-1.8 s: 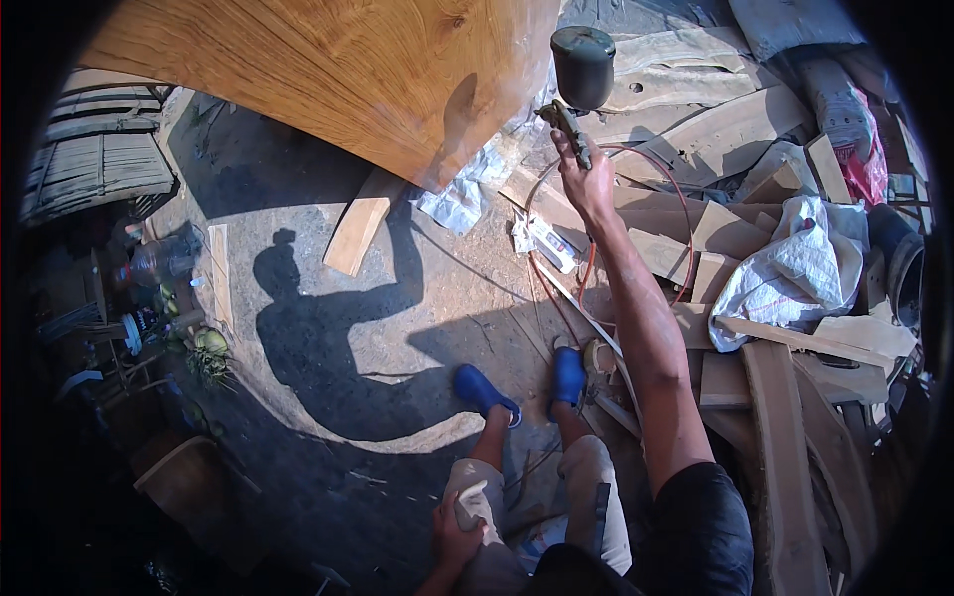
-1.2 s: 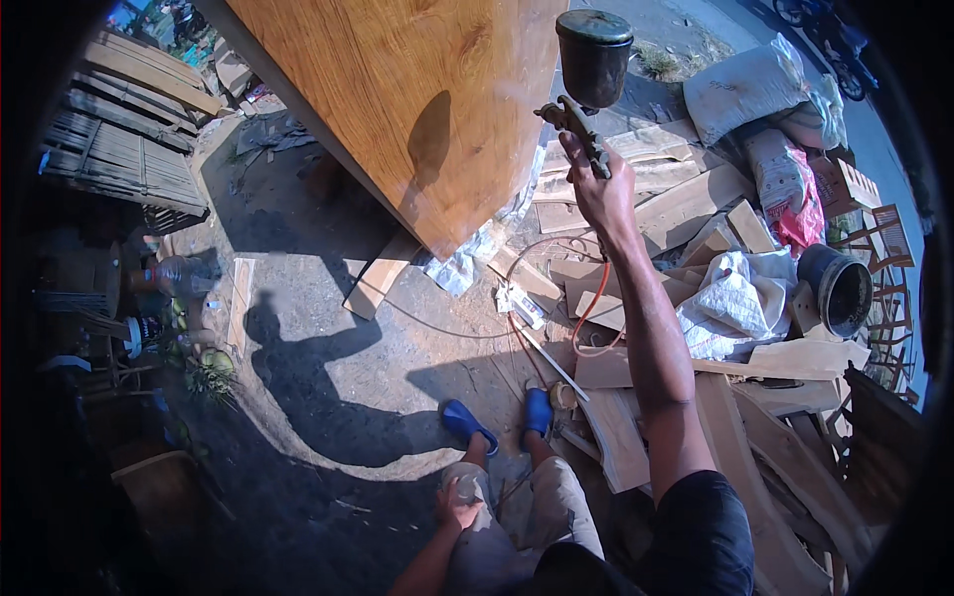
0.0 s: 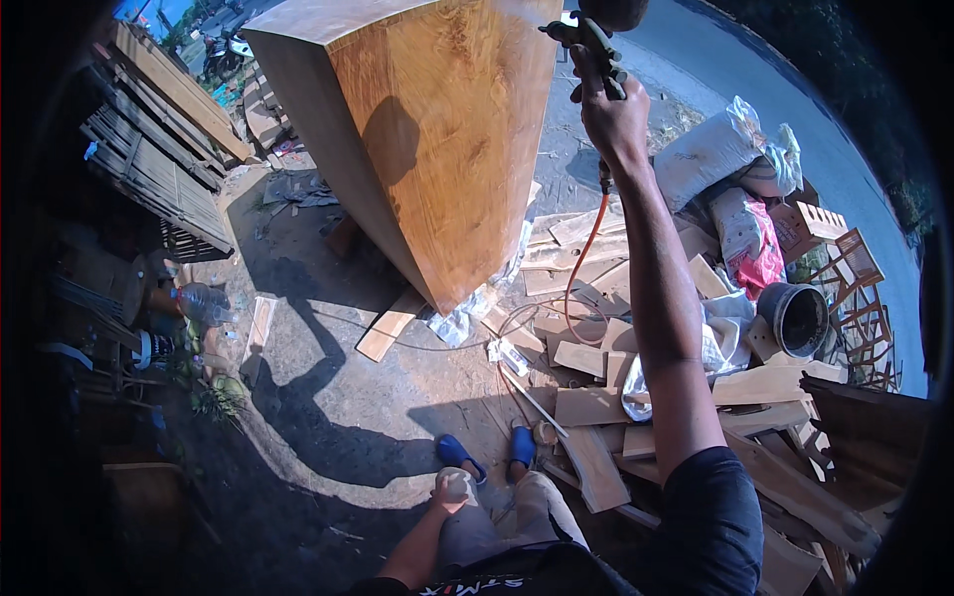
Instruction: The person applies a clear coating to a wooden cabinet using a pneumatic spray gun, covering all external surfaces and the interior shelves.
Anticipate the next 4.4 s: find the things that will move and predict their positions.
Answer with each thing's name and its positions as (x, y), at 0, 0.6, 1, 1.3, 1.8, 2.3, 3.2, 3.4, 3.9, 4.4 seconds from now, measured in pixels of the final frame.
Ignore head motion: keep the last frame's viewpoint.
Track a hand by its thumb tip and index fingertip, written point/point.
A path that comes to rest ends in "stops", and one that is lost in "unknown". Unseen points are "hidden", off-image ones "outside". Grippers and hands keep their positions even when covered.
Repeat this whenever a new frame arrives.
pneumatic spray gun with dark paint cup: (596, 36) (559, 163) (547, 221) (537, 246) (526, 272) (523, 282) (563, 182) (575, 149) (608, 45) (590, 60)
orange air hose: (581, 261) (553, 307) (533, 324) (526, 337) (520, 351) (519, 359) (566, 313) (580, 298) (605, 259) (574, 279)
left hand: (471, 498)/(443, 471) (485, 497)/(468, 466) (471, 489)/(455, 462) (460, 481)/(445, 452) (450, 468)/(433, 441) (456, 471)/(436, 446) (476, 481)/(458, 455) (478, 476)/(460, 451) (452, 465)/(436, 452) (433, 444)/(420, 432)
right hand: (576, 56)/(575, 73) (546, 187)/(552, 199) (529, 239)/(533, 252) (523, 261)/(527, 271) (514, 284)/(518, 287) (511, 291)/(518, 297) (550, 206)/(555, 218) (558, 173)/(565, 187) (590, 68)/(596, 92) (570, 86)/(571, 108)

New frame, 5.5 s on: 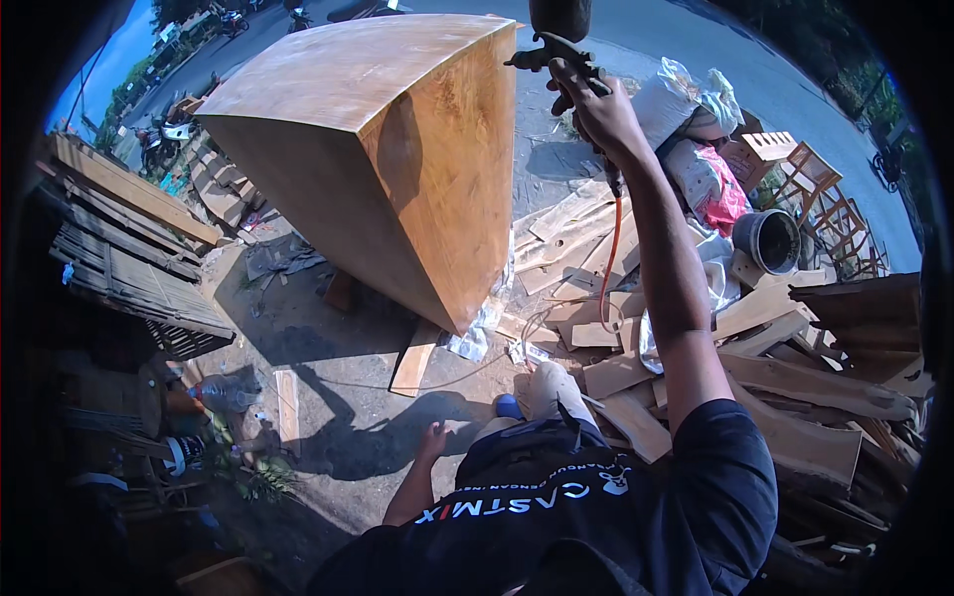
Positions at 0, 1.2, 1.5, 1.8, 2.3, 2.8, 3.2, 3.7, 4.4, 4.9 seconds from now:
pneumatic spray gun with dark paint cup: (563, 48) (591, 73) (580, 129) (561, 189) (542, 246) (533, 267) (536, 265) (559, 223) (589, 148) (596, 133)
orange air hose: (610, 265) (632, 215) (625, 256) (598, 282) (569, 317) (596, 268) (598, 267) (575, 307) (581, 270) (578, 252)
left hand: (448, 425)/(434, 419) (496, 408)/(479, 409) (505, 432)/(489, 431) (506, 436)/(483, 431) (483, 402)/(459, 391) (468, 397)/(445, 388) (466, 396)/(443, 388) (476, 378)/(453, 369) (474, 374)/(449, 366) (469, 374)/(445, 368)
right hand: (556, 67)/(556, 92) (586, 92)/(583, 109) (576, 155)/(578, 165) (558, 212)/(559, 215) (537, 263)/(542, 268) (530, 282)/(534, 285) (533, 279)/(537, 283) (554, 241)/(556, 246) (577, 162)/(575, 161) (589, 104)/(580, 87)

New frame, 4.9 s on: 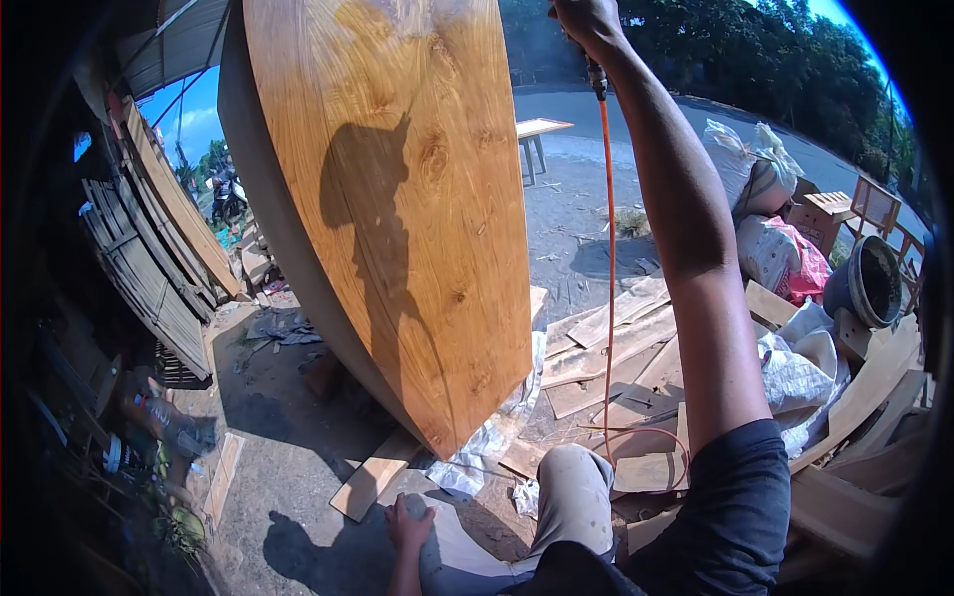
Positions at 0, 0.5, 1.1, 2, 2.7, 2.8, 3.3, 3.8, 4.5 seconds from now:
pneumatic spray gun with dark paint cup: (590, 37) (583, 49) (595, 194) (578, 327) (568, 363) (566, 366) (590, 279) (602, 70) outside
orange air hose: (613, 283) (585, 303) (598, 381) (580, 437) (570, 467) (571, 469) (606, 413) (657, 252) (682, 37)
left hand: (433, 513)/(399, 496) (432, 515)/(398, 497) (431, 517)/(399, 497) (415, 532)/(384, 513) (418, 538)/(383, 518) (420, 537)/(385, 517) (437, 535)/(405, 510) (437, 580)/(414, 562) (413, 588)/(389, 574)
right hand: outside (562, 28)/(563, 52) (583, 211)/(585, 235) (569, 343)/(573, 363) (559, 379)/(565, 391) (558, 384)/(563, 392) (582, 303)/(585, 321) (593, 76)/(602, 116) outside

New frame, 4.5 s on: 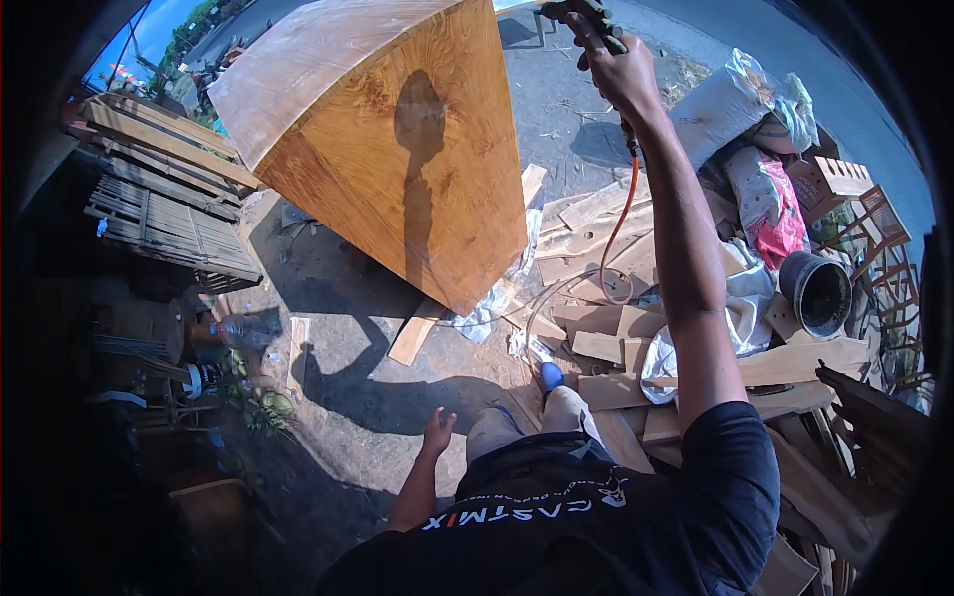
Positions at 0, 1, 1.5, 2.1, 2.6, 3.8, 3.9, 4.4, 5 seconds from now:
pneumatic spray gun with dark paint cup: (590, 18) (392, 162) (410, 286) (474, 220) (525, 276) (547, 266) (543, 270) (538, 244) (529, 276)
orange air hose: (611, 241) (471, 376) (413, 404) (489, 375) (527, 365) (543, 345) (545, 347) (536, 327) (539, 357)
left hand: (454, 418)/(440, 410) (431, 433)/(421, 426) (394, 448)/(386, 441) (419, 437)/(411, 428) (465, 471)/(448, 448) (448, 460)/(433, 441) (451, 462)/(436, 443) (467, 469)/(451, 449) (467, 475)/(451, 457)
right hand: (568, 25)/(583, 55) (380, 206)/(408, 203) (415, 340)/(436, 332) (460, 265)/(471, 256) (516, 300)/(520, 300) (537, 277)/(540, 286) (533, 284)/(538, 294) (525, 273)/(530, 272) (522, 292)/(526, 293)

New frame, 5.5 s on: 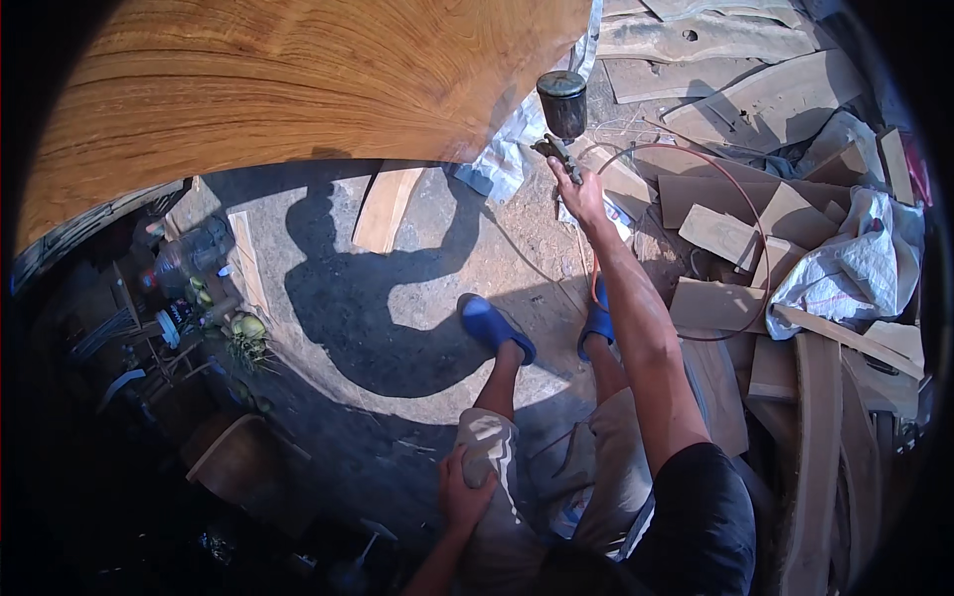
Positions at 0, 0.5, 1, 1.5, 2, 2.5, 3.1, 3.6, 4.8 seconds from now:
pneumatic spray gun with dark paint cup: (560, 134) (546, 170) (552, 164) (530, 179) (499, 234) hidden hidden hidden hidden
orange air hose: (671, 148) (654, 157) (577, 319) (609, 149) (603, 227) outside hidden hidden (820, 303)
left hand: (494, 476)/(464, 449) (500, 492)/(475, 465) (498, 508)/(478, 482) (500, 517)/(476, 494) (515, 510)/(493, 486) (505, 476)/(486, 452) (422, 490)/(406, 472) (404, 474)/(388, 453) (388, 282)/(390, 281)
right hand: (551, 162)/(561, 164) (539, 227)/(550, 222) (539, 212)/(547, 203) (519, 210)/(531, 202) (498, 314)/(522, 304) outside unknown

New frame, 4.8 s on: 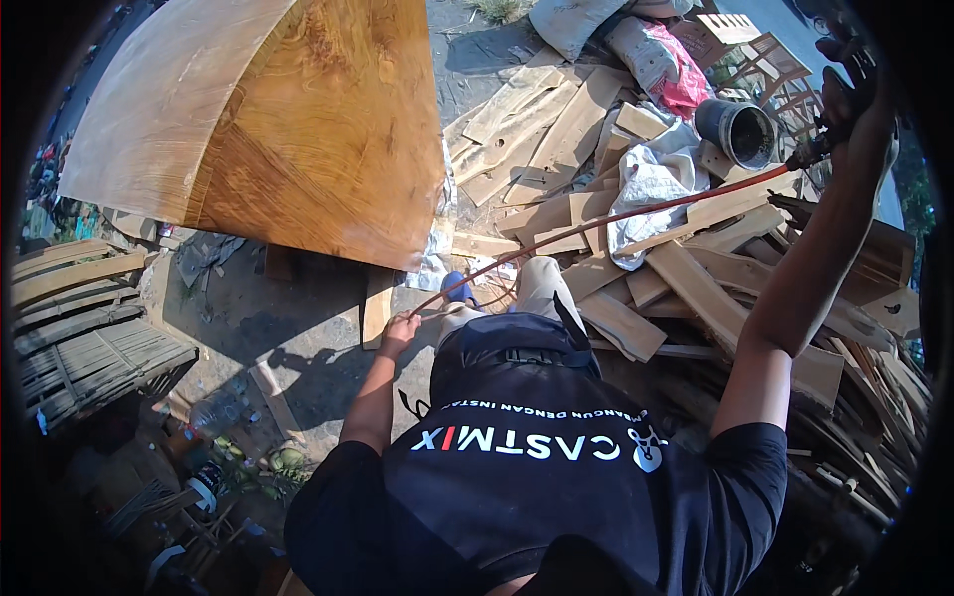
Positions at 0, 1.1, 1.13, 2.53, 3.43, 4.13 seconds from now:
pneumatic spray gun with dark paint cup: (850, 72) outside outside hidden hidden outside
orange air hose: (581, 228) (491, 93) (483, 86) (425, 20) (331, 31) outside
left hand: (418, 316)/(416, 321) (480, 184)/(477, 189) (482, 181)/(479, 185) (542, 36)/(544, 42) (457, 66)/(450, 76) (542, 59)/(528, 69)

